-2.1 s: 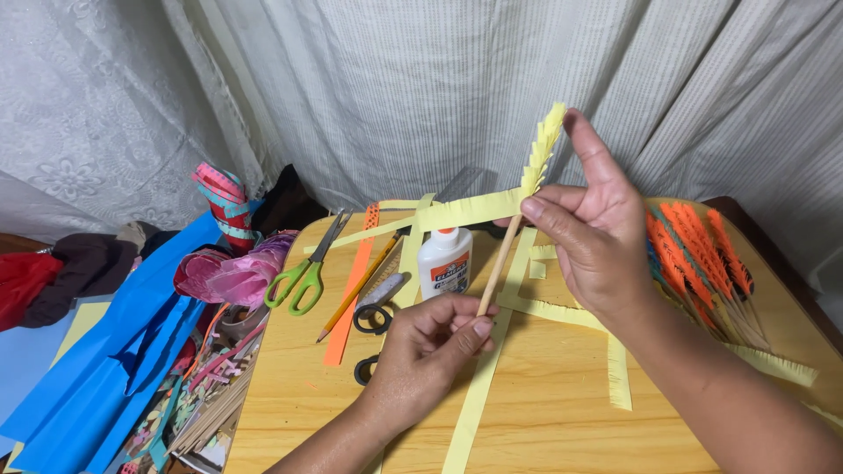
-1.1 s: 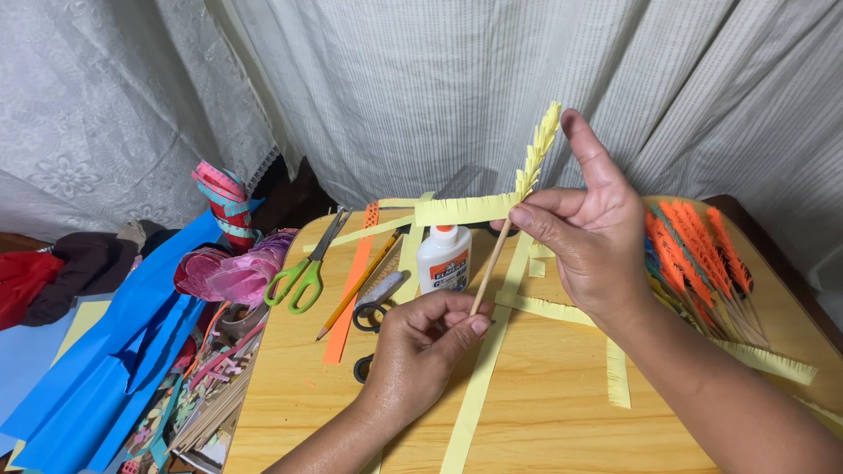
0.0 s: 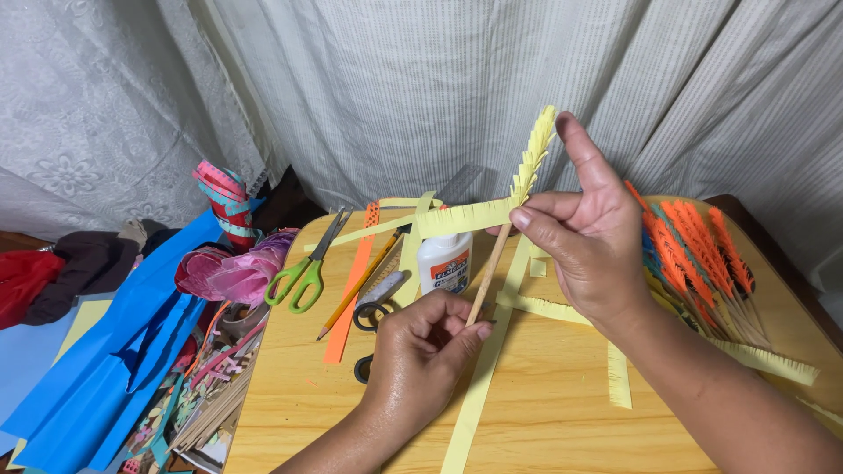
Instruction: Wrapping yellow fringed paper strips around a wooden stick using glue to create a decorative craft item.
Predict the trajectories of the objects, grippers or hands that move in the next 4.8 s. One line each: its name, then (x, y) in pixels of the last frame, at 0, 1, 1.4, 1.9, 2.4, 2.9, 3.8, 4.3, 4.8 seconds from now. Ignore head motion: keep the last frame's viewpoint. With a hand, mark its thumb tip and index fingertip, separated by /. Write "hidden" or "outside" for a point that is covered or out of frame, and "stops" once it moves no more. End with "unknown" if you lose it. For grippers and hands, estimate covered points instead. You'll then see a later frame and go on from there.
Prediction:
left hand: (488, 325)/(476, 331) (489, 321)/(492, 324) (488, 321)/(492, 322) (491, 324)/(478, 331) (487, 323)/(496, 327) (486, 318)/(489, 330) (487, 320)/(482, 322) (487, 322)/(500, 318) (485, 321)/(502, 316)
right hand: (516, 215)/(569, 127) (522, 209)/(566, 122) (520, 212)/(565, 123) (517, 214)/(566, 129) (520, 213)/(566, 123) (512, 220)/(560, 122) (506, 220)/(548, 123) (516, 215)/(558, 125) (514, 220)/(547, 124)

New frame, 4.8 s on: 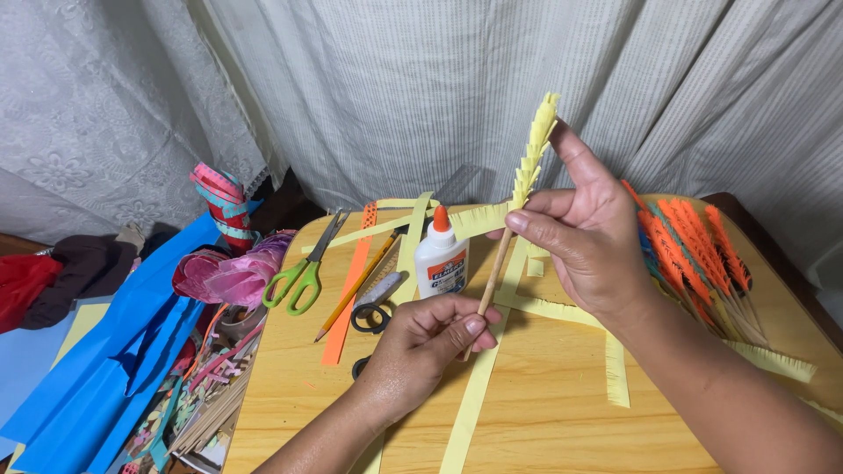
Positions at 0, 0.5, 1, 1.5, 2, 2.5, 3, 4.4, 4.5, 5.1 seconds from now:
left hand: (482, 321)/(499, 316) (484, 321)/(495, 313) (486, 322)/(483, 316) (484, 321)/(503, 324) (482, 321)/(491, 320) (481, 324)/(486, 317) (489, 331)/(482, 331) (483, 323)/(489, 323) (482, 324)/(490, 322) (482, 322)/(478, 324)
right hand: (510, 220)/(543, 123) (508, 224)/(548, 122) (505, 229)/(541, 125) (507, 231)/(531, 125) (506, 235)/(530, 127) (504, 234)/(523, 134) (506, 229)/(535, 129) (505, 231)/(540, 125) (505, 230)/(540, 126) (505, 227)/(534, 128)

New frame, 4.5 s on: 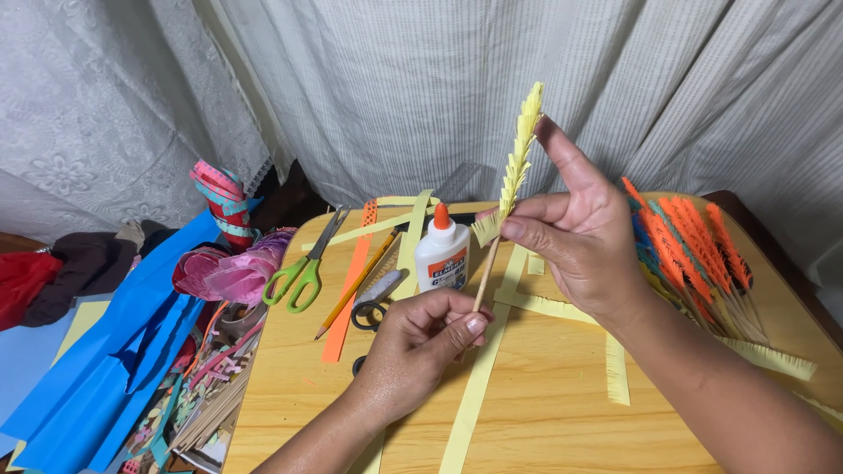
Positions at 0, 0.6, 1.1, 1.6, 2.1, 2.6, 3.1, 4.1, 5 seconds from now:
wooden stick wrapped in yellow fringed paper: (504, 208) (504, 209) (501, 206) (503, 211) (502, 212) (507, 210) (512, 214) (445, 283) (441, 301)
white glue bottle with orange cap: (443, 258) (443, 258) (443, 258) (443, 258) (443, 258) (443, 258) (450, 271) (344, 228) (381, 242)
left hand: (482, 321)/(490, 319) (482, 319)/(478, 321) (457, 292)/(447, 301) (458, 297)/(449, 306) (454, 286)/(449, 304) (411, 249)/(417, 228) (398, 244)/(437, 262) (398, 262)/(376, 225) (419, 264)/(404, 243)
right hand: (505, 227)/(540, 123) (505, 224)/(534, 125) (542, 198)/(523, 134) (503, 210)/(524, 145) (502, 211)/(520, 146) (514, 196)/(540, 134) (518, 201)/(541, 146) (461, 267)/(483, 235) (449, 276)/(448, 248)

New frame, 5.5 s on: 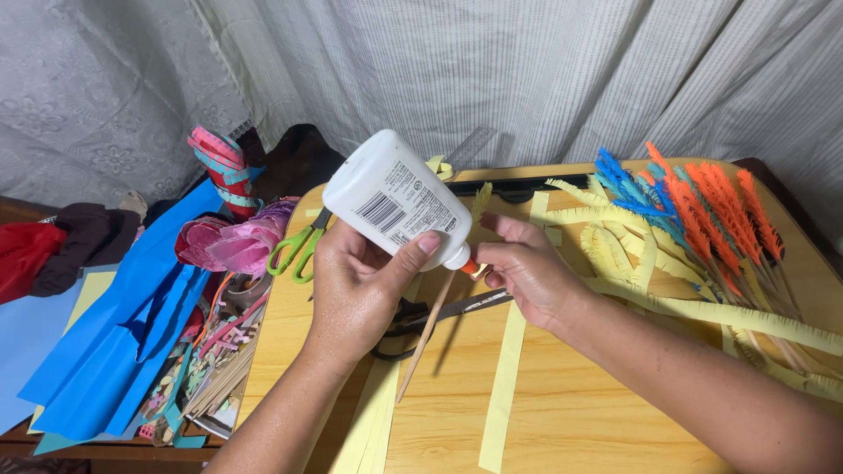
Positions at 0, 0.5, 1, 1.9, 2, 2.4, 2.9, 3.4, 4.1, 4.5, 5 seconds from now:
wooden stick wrapped in yellow fringed paper: (452, 274) (450, 276) (450, 276) (449, 281) (450, 283) (463, 258) (528, 180) (537, 171) (522, 177) (504, 178) (528, 193)
white glue bottle with orange cap: (399, 203) (398, 204) (400, 206) (428, 227) (435, 232) (337, 189) (406, 204) (446, 206) stops
left hand: (434, 235)/(417, 210) (434, 235)/(417, 211) (438, 239)/(421, 212) (457, 259)/(441, 227) (463, 265)/(444, 232) (372, 203)/(345, 163) (408, 218)/(427, 208) (432, 210)/(452, 214) (493, 257)/(505, 261) (463, 259)/(485, 275) (477, 280)/(498, 306)
right hand: (459, 251)/(457, 224) (461, 250)/(456, 222) (465, 252)/(460, 222) (471, 255)/(464, 224) (470, 252)/(467, 222) (467, 241)/(486, 200) (539, 164)/(568, 116) (548, 153)/(579, 103) (521, 184)/(545, 101) (540, 191)/(506, 127) (530, 210)/(518, 113)

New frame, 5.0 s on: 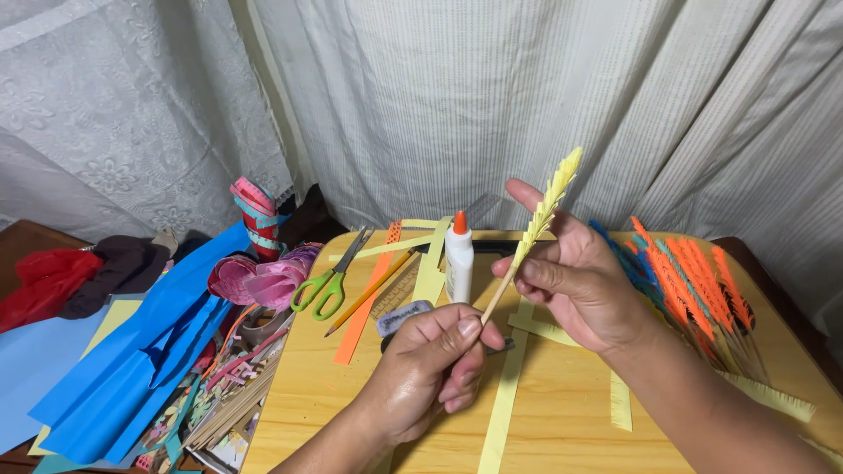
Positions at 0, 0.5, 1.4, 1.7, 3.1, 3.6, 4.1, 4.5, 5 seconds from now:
wooden stick wrapped in yellow fringed paper: (522, 253) (526, 254) (527, 257) (520, 253) (507, 250) stops
left hand: (478, 321)/(494, 344) (477, 323)/(501, 351) (483, 328)/(501, 345) (480, 320)/(495, 337) (476, 317)/(478, 326) (475, 313)/(483, 328) (477, 318)/(476, 323) stops
right hand: (523, 266)/(517, 190) (520, 273)/(531, 174) (521, 277)/(548, 170) (518, 270)/(545, 177) (507, 265)/(547, 194) (503, 270)/(549, 196) (504, 268)/(555, 196) (501, 270)/(549, 201) (502, 269)/(544, 201)

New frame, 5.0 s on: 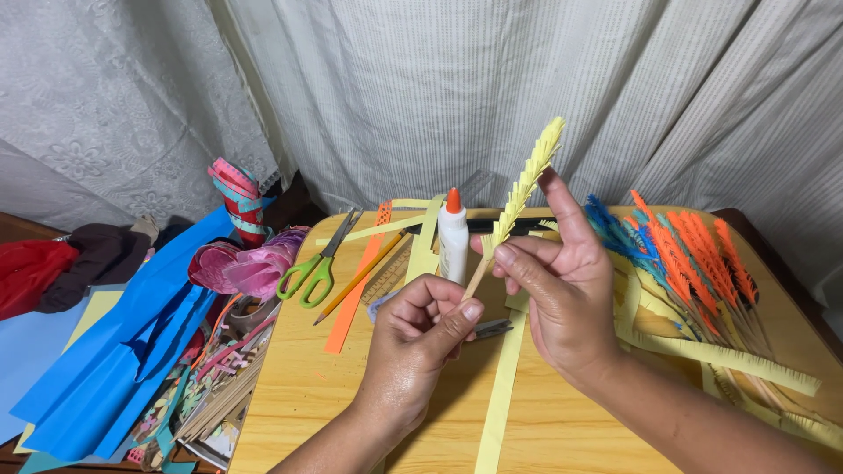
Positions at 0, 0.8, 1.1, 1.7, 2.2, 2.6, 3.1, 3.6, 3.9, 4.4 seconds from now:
wooden stick wrapped in yellow fringed paper: (502, 230) (497, 232) (497, 234) (498, 235) (492, 232) (493, 231) (492, 232) (478, 227) stops
left hand: (477, 307)/(470, 310) (471, 297)/(483, 308) (475, 300)/(481, 311) (484, 308)/(485, 314) (484, 308)/(501, 307) (488, 310)/(498, 307) (490, 311)/(496, 311) (481, 300)/(481, 300) (478, 298)/(474, 303) (480, 300)/(472, 306)
right hand: (500, 250)/(544, 174) (501, 249)/(544, 176) (499, 252)/(543, 180) (499, 256)/(545, 178) (498, 240)/(530, 178) (495, 244)/(529, 181) (496, 245)/(527, 184) (543, 250)/(520, 191) (535, 263)/(528, 189) (523, 272)/(529, 188)

